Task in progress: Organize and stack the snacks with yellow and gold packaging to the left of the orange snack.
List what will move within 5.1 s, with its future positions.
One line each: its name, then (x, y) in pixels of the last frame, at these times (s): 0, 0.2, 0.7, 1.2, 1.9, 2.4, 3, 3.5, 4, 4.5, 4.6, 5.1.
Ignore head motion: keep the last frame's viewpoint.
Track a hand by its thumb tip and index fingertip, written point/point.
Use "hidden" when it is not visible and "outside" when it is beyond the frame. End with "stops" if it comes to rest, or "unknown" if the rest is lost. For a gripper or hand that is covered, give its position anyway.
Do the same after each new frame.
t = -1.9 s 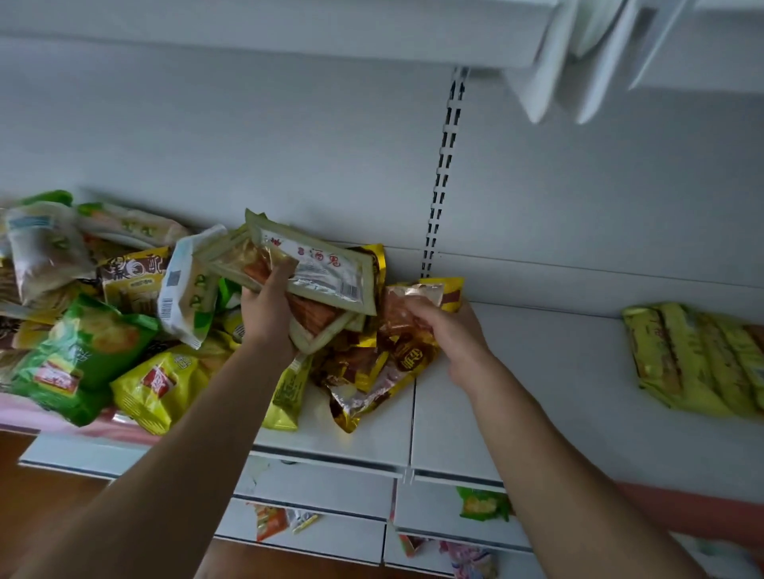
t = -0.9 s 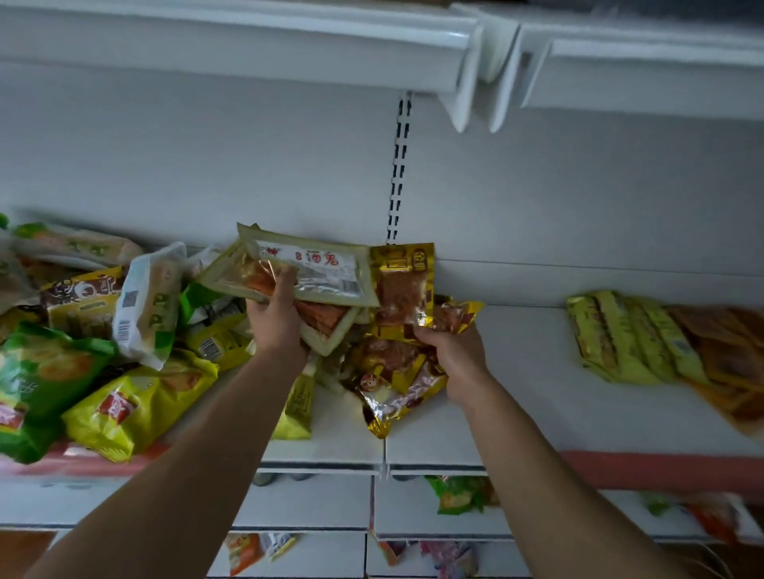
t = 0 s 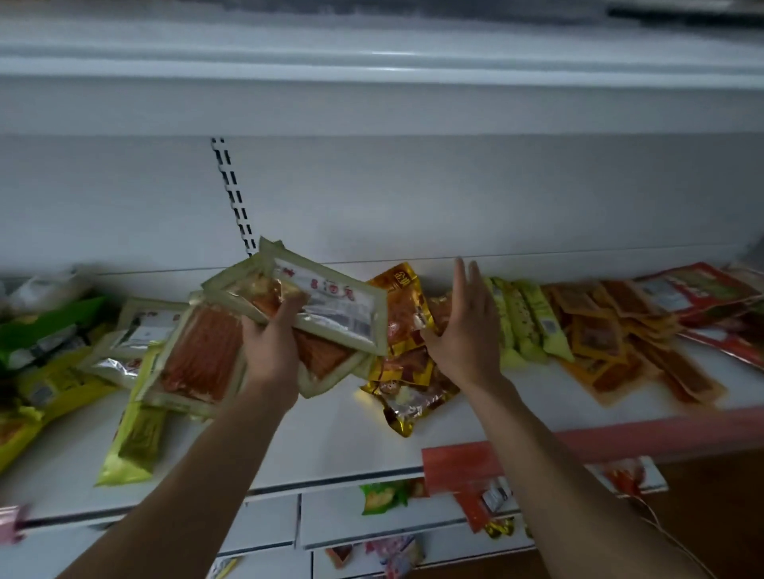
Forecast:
bunch of pale gold snack pouches: (304, 313) (365, 341) (364, 338) (286, 344) (300, 336) (273, 340) (249, 360) (249, 360) (349, 379) (351, 375) (355, 373) (370, 369)
bunch of gold and brown snack packets: (408, 352) (411, 355) (444, 344) stops
pale gold pouch of red strips: (203, 355) (203, 355) (203, 355) (242, 344) (276, 341) (275, 378) stops
pair of pale gold snack pouches: (137, 340) (137, 340) (137, 340) (137, 340) (137, 340) (137, 340) (151, 346) (145, 273) (324, 332) (334, 322) (339, 323) (347, 324)
slim yellow snack bar: (135, 430) (135, 430) (135, 430) (135, 430) (135, 430) (135, 430) (226, 422) (319, 328) (404, 316) (399, 308) (401, 308) (409, 308)
left hand: (304, 295)/(280, 291) (347, 302)/(312, 302) (361, 344)/(349, 318) (268, 365)/(252, 329) (344, 358)/(326, 317) (288, 327)/(285, 295) (195, 369)/(197, 340) (161, 299)/(169, 261) (338, 390)/(333, 321) (346, 356)/(327, 318) (346, 357)/(327, 316) (358, 358)/(336, 314)
right hand: (418, 325)/(460, 262) (423, 335)/(422, 300) (372, 339)/(366, 319) (300, 358)/(308, 331) (371, 335)/(378, 317) (335, 330)/(341, 307) (180, 385)/(224, 341) (311, 320)/(329, 268) (373, 343)/(384, 326) (365, 335)/(378, 317) (368, 335)/(379, 315) (416, 333)/(399, 291)

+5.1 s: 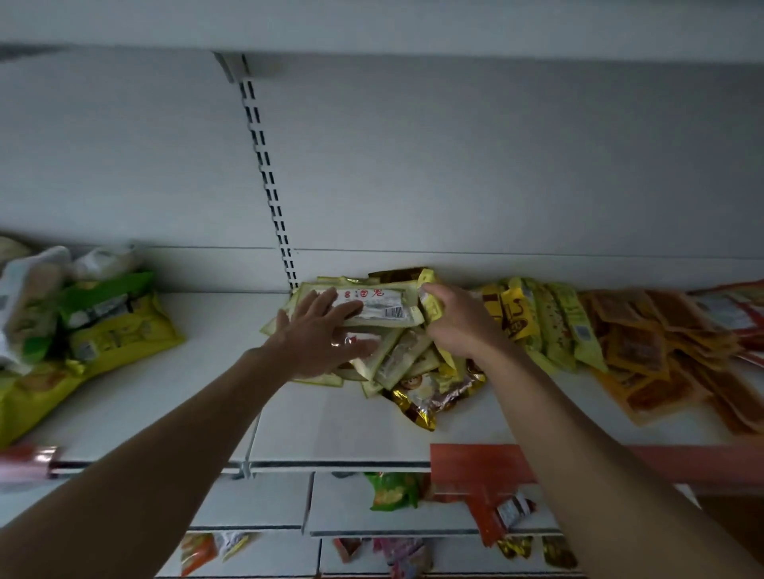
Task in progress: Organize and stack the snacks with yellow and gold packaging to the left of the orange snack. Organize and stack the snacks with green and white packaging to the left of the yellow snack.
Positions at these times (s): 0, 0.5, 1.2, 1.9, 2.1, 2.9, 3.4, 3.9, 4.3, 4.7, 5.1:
pair of pale gold snack pouches: (364, 308) (335, 309) (340, 313) (356, 313) (368, 314) (379, 321) stops
slim yellow snack bar: (431, 298) (487, 262) (566, 373) (545, 394) stops
yellow chip bag: (33, 396) (33, 396) (33, 396) (33, 396) (33, 396) (75, 391) (140, 372) (162, 369) (212, 360) (218, 360) (198, 377)
yellow chip bag: (122, 334) (122, 334) (122, 334) (122, 334) (122, 334) (182, 331) (230, 325) (234, 319) (242, 295) (233, 293) (236, 301)
green chip bag: (105, 298) (105, 298) (105, 298) (105, 298) (105, 298) (105, 298) (105, 298) (105, 298) (105, 298) (105, 298) (16, 323)
left hand: (373, 343)/(357, 300) (423, 350)/(420, 306) (428, 357)/(420, 318) (321, 331)/(328, 307) (242, 333)/(253, 315) (87, 406)/(92, 353) (163, 391)/(161, 348) (160, 367)/(172, 323) (197, 346)/(206, 324) (191, 345)/(199, 310) (36, 346)/(59, 329)
right hand: (435, 325)/(422, 281) (485, 300)/(493, 248) (538, 355)/(576, 353) (392, 308)/(406, 294) (299, 306)/(311, 291) (170, 372)/(179, 347) (211, 379)/(232, 343) (213, 361)/(216, 331) (229, 314)/(229, 303) (231, 303)/(233, 292) (114, 320)/(127, 299)

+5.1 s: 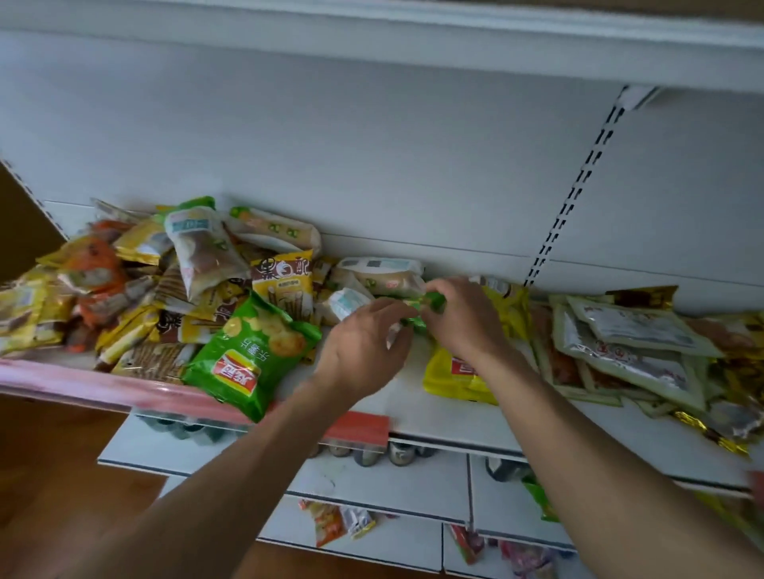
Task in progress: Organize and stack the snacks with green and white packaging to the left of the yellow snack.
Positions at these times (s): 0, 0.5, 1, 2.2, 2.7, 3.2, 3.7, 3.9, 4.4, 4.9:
green chip bag: (251, 355) (263, 357) (253, 357) (230, 334) (265, 335) (385, 307) (509, 296) (508, 286) (501, 295) (501, 295)
white and green bread packet: (350, 303) (330, 317) (353, 325) (340, 316) (396, 313) (532, 312) (545, 346) (546, 336) (444, 299) (468, 304)
white and green bread packet: (380, 277) (380, 277) (380, 277) (380, 277) (380, 277) (380, 277) (380, 277) (380, 277) (385, 278) (421, 280)
left hand: (408, 329)/(418, 315) (276, 397)/(259, 324) (266, 396)/(259, 327) (252, 360)/(261, 313) (283, 359)/(288, 315) (387, 333)/(385, 290) (512, 310)/(490, 281) (508, 297)/(489, 268) (372, 301)/(379, 252) (407, 296)/(408, 264)
right hand: (422, 310)/(423, 292) (338, 342)/(351, 301) (250, 285)/(263, 251) (340, 341)/(354, 305) (398, 317)/(412, 299) (537, 314)/(542, 305) (550, 349)/(554, 339) (548, 339)/(564, 324) (443, 310)/(465, 282) (461, 316)/(486, 295)

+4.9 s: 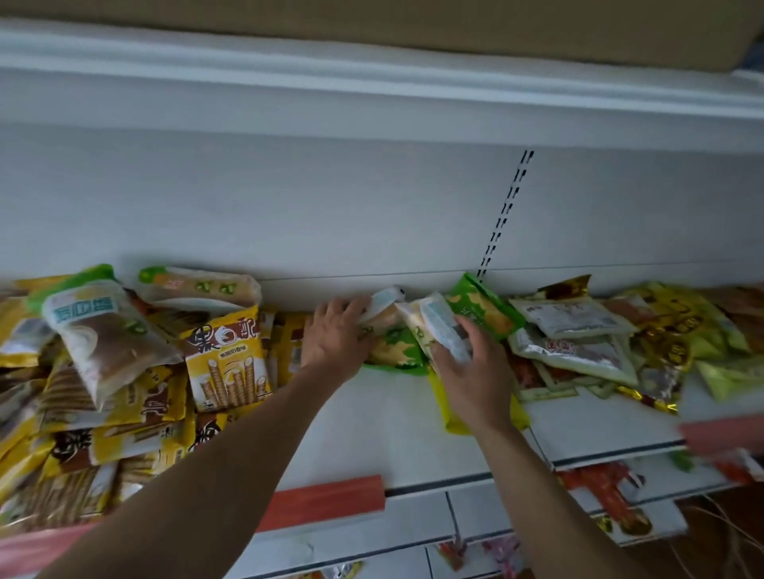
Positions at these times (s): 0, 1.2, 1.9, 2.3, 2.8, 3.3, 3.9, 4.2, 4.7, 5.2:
white and green bread packet: (380, 310) (362, 316) stops
white and green bread packet: (199, 289) (199, 289) (305, 254) (457, 260) (462, 313) stops
white and green bread packet: (101, 334) (101, 334) (101, 334) (101, 334) (101, 334) (106, 328) (226, 278) (372, 254) (495, 263) (496, 278)
yellow biscuit stick packet: (227, 362) (258, 353) (276, 349) (359, 389) (341, 385) (341, 385) (341, 385) (341, 385) (341, 385) hidden
yellow biscuit stick packet: (8, 333) (8, 333) (8, 333) (8, 333) (8, 333) (6, 338) (66, 265) (243, 278) (347, 278) (362, 383)
left hand: (371, 331)/(364, 297) (289, 354)/(275, 309) (282, 344)/(275, 302) (394, 365)/(400, 319) (276, 343)/(274, 313) (49, 369)/(24, 319) (13, 279)/(42, 304) (229, 296)/(228, 284) (327, 303)/(327, 283) (352, 432)/(352, 368)
right hand: (434, 344)/(453, 318) (320, 347)/(331, 304) (309, 282)/(332, 259) (470, 292)/(484, 264) (377, 293)/(378, 258) (91, 367)/(145, 304) (229, 301)/(243, 287) (371, 287)/(400, 261) (501, 285)/(507, 271) (487, 299)/(490, 290)

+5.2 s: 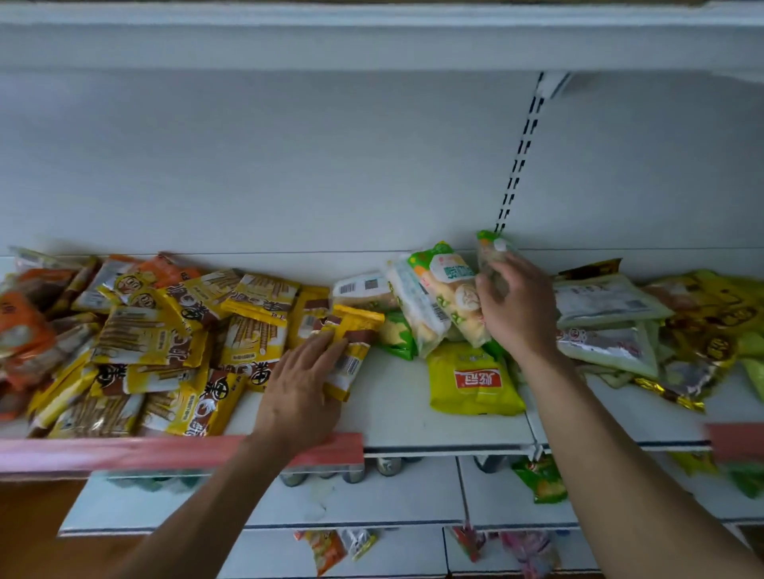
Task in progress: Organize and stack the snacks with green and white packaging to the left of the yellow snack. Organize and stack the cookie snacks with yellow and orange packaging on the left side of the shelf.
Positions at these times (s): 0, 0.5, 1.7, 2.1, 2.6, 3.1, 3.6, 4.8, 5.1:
white and green bread packet: (451, 289) (435, 280) (402, 286) stops
white and green bread packet: (498, 257) (492, 272) stops
yellow biscuit stick packet: (349, 349) (330, 354) (250, 359) (282, 353) (281, 326) (333, 312) (333, 329) (347, 313) (368, 311)
bunch of yellow biscuit stick packets: (197, 352) (197, 352) (162, 361) (222, 351) (234, 346) (270, 340) (283, 347) (307, 332) (327, 331)
left hand: (338, 393)/(342, 335) (346, 381)/(322, 337) (116, 379)/(114, 330) (204, 368)/(208, 313) (238, 372)/(241, 336) (267, 347)/(271, 312) (271, 361)/(258, 317) (298, 340)/(296, 298) (320, 338)/(318, 298)
right hand: (479, 275)/(487, 267) (423, 272)/(422, 259) (140, 363)/(164, 322) (284, 360)/(332, 337) (273, 311)/(309, 311) (333, 320)/(357, 302) (325, 342)/(345, 330) (322, 349)/(365, 320) (345, 346)/(386, 317)

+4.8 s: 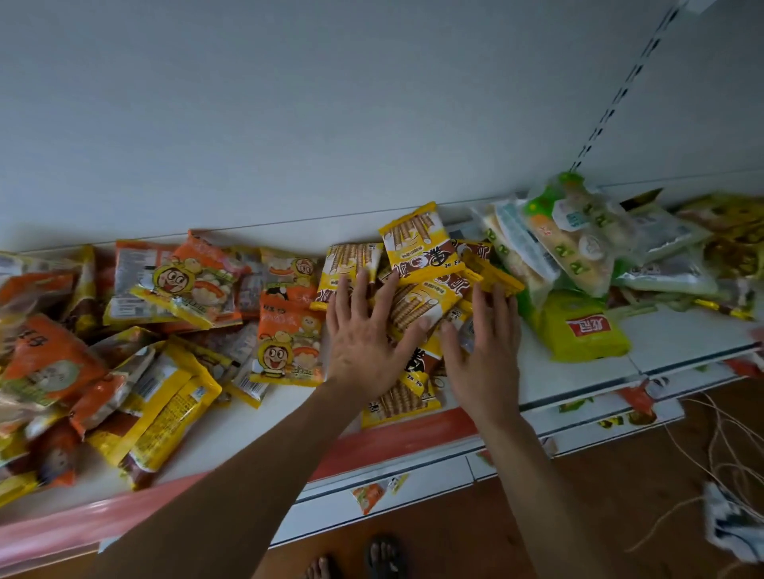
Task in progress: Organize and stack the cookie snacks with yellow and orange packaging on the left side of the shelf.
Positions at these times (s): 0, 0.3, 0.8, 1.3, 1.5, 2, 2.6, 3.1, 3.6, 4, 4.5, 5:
yellow biscuit stick packet: (489, 281) (504, 275) (526, 267) (529, 266) hidden hidden hidden hidden hidden hidden hidden hidden
bunch of yellow biscuit stick packets: (415, 304) (435, 300) (456, 296) (458, 306) (441, 318) (436, 330) stops
yellow and brown biscuit packets: (155, 412) (155, 412) (155, 412) (155, 412) (155, 412) (195, 379) (166, 408) (152, 420) (318, 342) (421, 258) (407, 286) (374, 297)
orange cookie packets: (50, 364) (50, 364) (50, 364) (50, 364) (50, 364) (50, 364) (76, 373) (96, 378) (207, 365) (296, 372) (297, 371) (291, 385)
left hand: (423, 316)/(394, 269) (444, 310)/(416, 265) (463, 303)/(434, 262) (452, 293)/(434, 260) (401, 300)/(395, 276) (219, 409)/(200, 362) (92, 418)/(32, 357) (82, 404)/(57, 359) (235, 382)/(227, 340) (310, 362)/(318, 345) (298, 369)/(312, 344) (48, 422)/(51, 383)
right hand: (446, 322)/(479, 283) (465, 314)/(497, 277) (485, 305)/(508, 273) (491, 300)/(495, 274) (486, 284)/(488, 268) (275, 374)/(278, 336) (148, 409)/(212, 342) (140, 404)/(179, 360) (349, 321)/(367, 304) (454, 243)/(463, 231) (418, 252)/(421, 238) (128, 376)/(133, 336)

